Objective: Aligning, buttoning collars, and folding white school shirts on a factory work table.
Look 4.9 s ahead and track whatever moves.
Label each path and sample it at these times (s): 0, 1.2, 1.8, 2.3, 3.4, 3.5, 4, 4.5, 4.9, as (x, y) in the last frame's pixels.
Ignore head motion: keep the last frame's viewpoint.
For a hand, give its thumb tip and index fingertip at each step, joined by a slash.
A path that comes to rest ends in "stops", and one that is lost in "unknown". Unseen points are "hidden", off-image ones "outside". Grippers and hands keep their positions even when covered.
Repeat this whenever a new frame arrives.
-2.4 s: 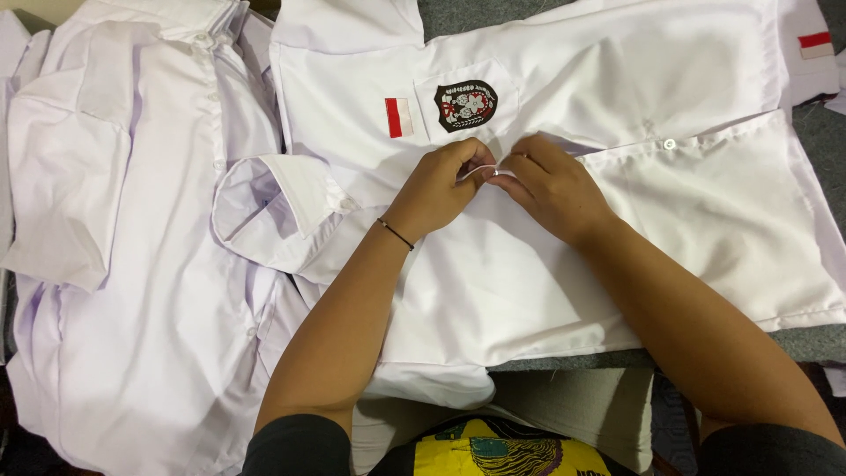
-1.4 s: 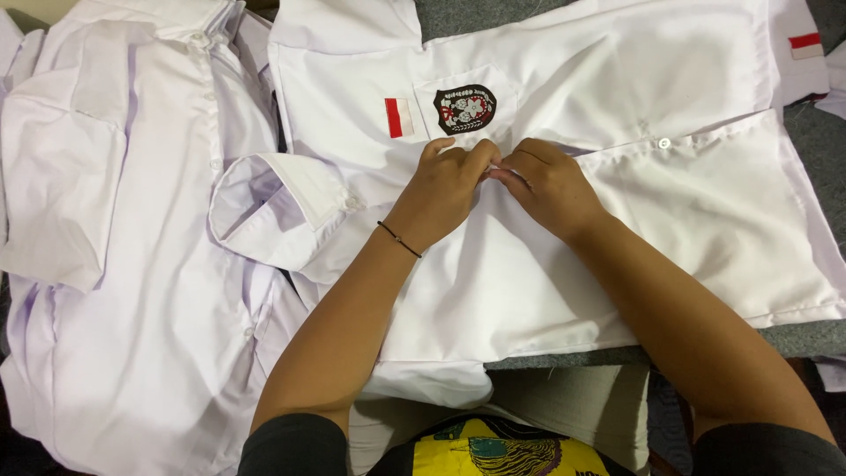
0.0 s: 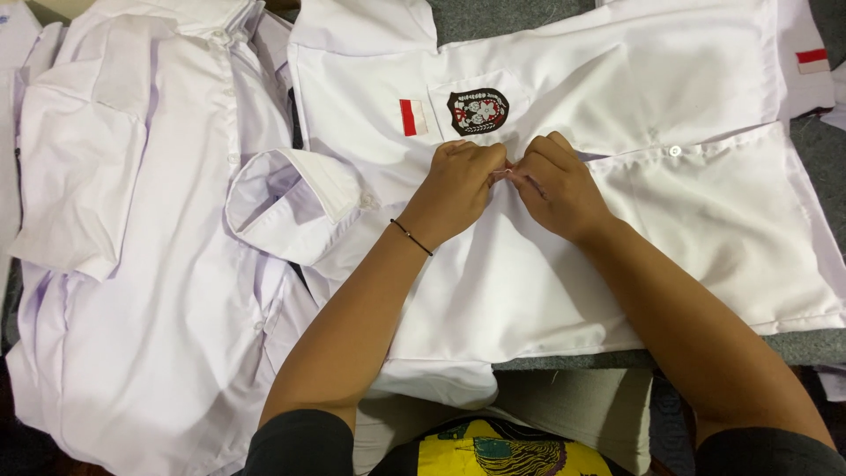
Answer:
left hand: (484, 174)/(496, 182) (504, 181)/(504, 182) (417, 203)/(427, 163) (322, 208)/(326, 208) (573, 171)/(580, 156) (573, 163)/(576, 159) (574, 154)/(574, 155) (584, 163)/(580, 157) (585, 155)/(583, 158)
right hand: (509, 170)/(523, 181) (521, 173)/(519, 170) (589, 156)/(587, 147) (649, 137)/(651, 164) (601, 177)/(602, 157) (596, 176)/(597, 159) stops

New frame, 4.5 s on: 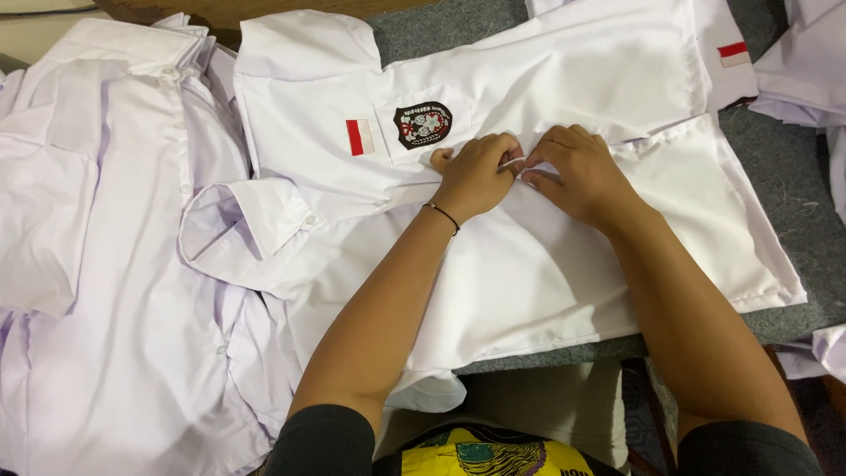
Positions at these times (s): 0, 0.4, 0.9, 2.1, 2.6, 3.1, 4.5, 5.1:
left hand: (521, 167)/(517, 161) (519, 159)/(521, 162) (519, 162)/(521, 162) (513, 164)/(517, 166) (516, 161)/(513, 151) (515, 171)/(521, 172) (473, 186)/(477, 163) (450, 199)/(456, 154)
right hand: (531, 175)/(532, 167) (533, 175)/(535, 166) (531, 173)/(533, 166) (533, 162)/(537, 162) (533, 158)/(535, 158) (532, 166)/(532, 166) (661, 147)/(642, 134) (690, 121)/(690, 114)

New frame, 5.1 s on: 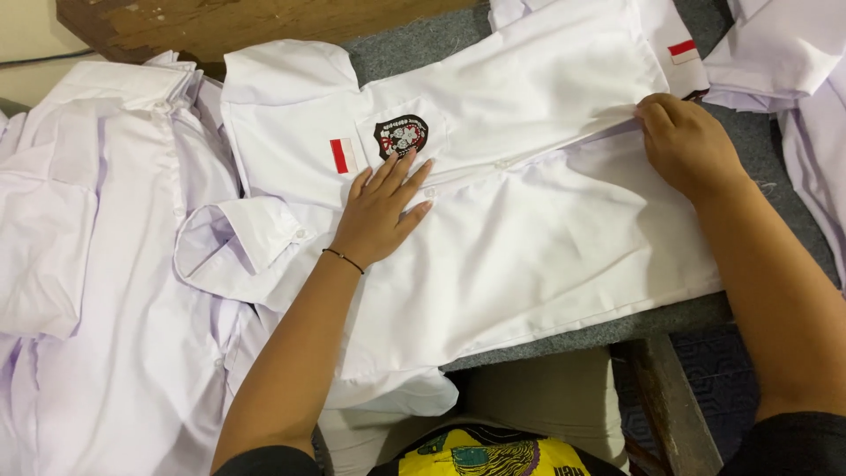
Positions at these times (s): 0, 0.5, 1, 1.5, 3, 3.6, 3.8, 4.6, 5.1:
left hand: (426, 204)/(429, 162) (478, 191)/(480, 156) (565, 143)/(577, 133) (562, 129)/(565, 130) (573, 134)/(575, 139) (576, 150)/(579, 139) (577, 147)/(584, 140) (569, 143)/(574, 149) (568, 151)/(572, 147)
right hand: (645, 117)/(645, 111) (614, 142)/(613, 131) (588, 156)/(590, 143) (584, 156)/(588, 147) (584, 156)/(586, 149) (579, 154)/(582, 148) (584, 157)/(589, 150) stops

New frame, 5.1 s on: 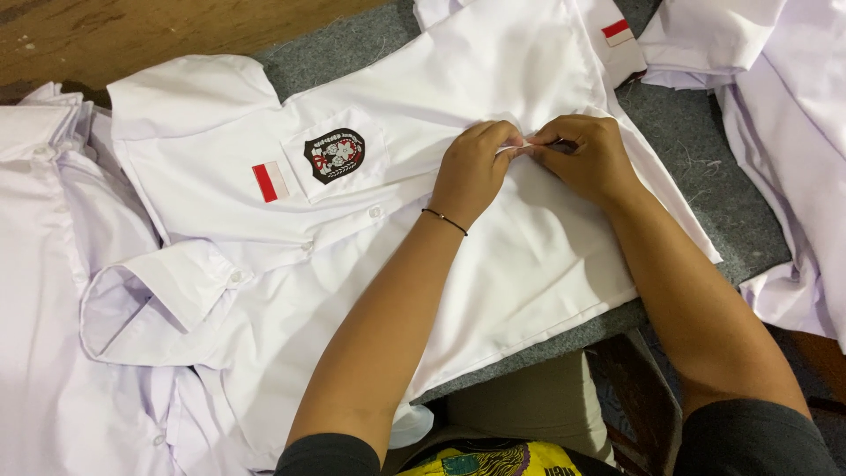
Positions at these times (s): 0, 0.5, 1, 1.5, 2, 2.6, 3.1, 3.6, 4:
left hand: (514, 152)/(517, 148) (509, 145)/(521, 151) (495, 179)/(507, 155) (279, 324)/(265, 285) (241, 363)/(225, 325) stops
right hand: (534, 150)/(536, 144) (535, 144)/(535, 143) (535, 143)/(540, 134) (596, 81)/(607, 96) (606, 76)/(611, 83) (610, 71)/(607, 52) (626, 11)/(606, 9) (584, 90)/(604, 100) (578, 97)/(596, 97)

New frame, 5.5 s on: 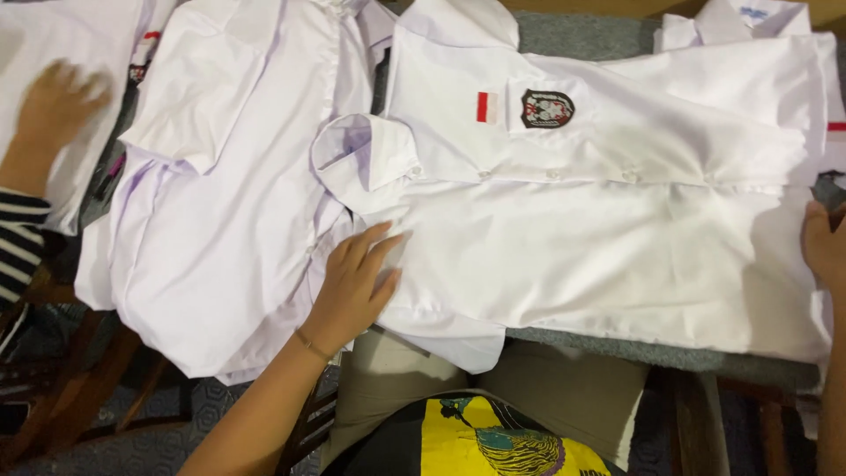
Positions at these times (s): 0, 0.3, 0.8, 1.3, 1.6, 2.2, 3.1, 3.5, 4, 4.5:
left hand: (395, 272)/(404, 235) (381, 299)/(357, 259) (368, 303)/(376, 275) (460, 291)/(477, 261) (467, 277)/(475, 253) (468, 276)/(476, 254) (471, 278)/(486, 255) stops
right hand: (814, 202)/(824, 222) (806, 263)/(843, 276) (816, 290)/(839, 297) (600, 237)/(604, 228) (582, 246)/(591, 225) (647, 229)/(640, 228) (803, 260)/(753, 250) outside outside outside

